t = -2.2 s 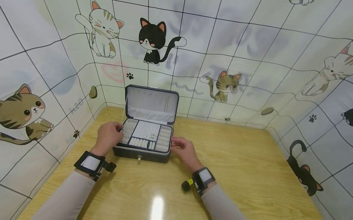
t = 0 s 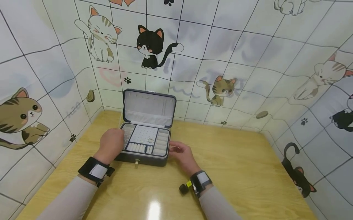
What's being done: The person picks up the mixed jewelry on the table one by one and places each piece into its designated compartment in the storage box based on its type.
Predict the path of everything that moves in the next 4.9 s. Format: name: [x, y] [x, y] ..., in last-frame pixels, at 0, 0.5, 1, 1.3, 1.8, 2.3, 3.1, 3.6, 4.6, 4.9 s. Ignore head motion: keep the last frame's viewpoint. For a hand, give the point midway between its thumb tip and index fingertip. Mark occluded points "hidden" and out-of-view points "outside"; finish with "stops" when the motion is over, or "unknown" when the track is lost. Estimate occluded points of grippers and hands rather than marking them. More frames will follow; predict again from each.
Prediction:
dark blue jewelry box with hinged lid: [146, 130] [146, 130] [146, 130] [146, 130] [145, 130] [144, 131] [143, 135] [141, 139] stops
left hand: [121, 137] [122, 137] [125, 120] [125, 115] [126, 115] [125, 114] [125, 116] [126, 122] [122, 130] [123, 133]
right hand: [171, 148] [174, 141] [184, 128] [184, 125] [176, 126] [175, 126] [174, 128] [174, 131] [169, 135] [168, 137]

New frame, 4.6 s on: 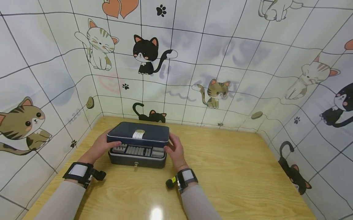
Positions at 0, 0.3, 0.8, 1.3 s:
left hand: [120, 135] [121, 137] [121, 141] [121, 142]
right hand: [166, 138] [165, 140] [163, 145] [163, 146]

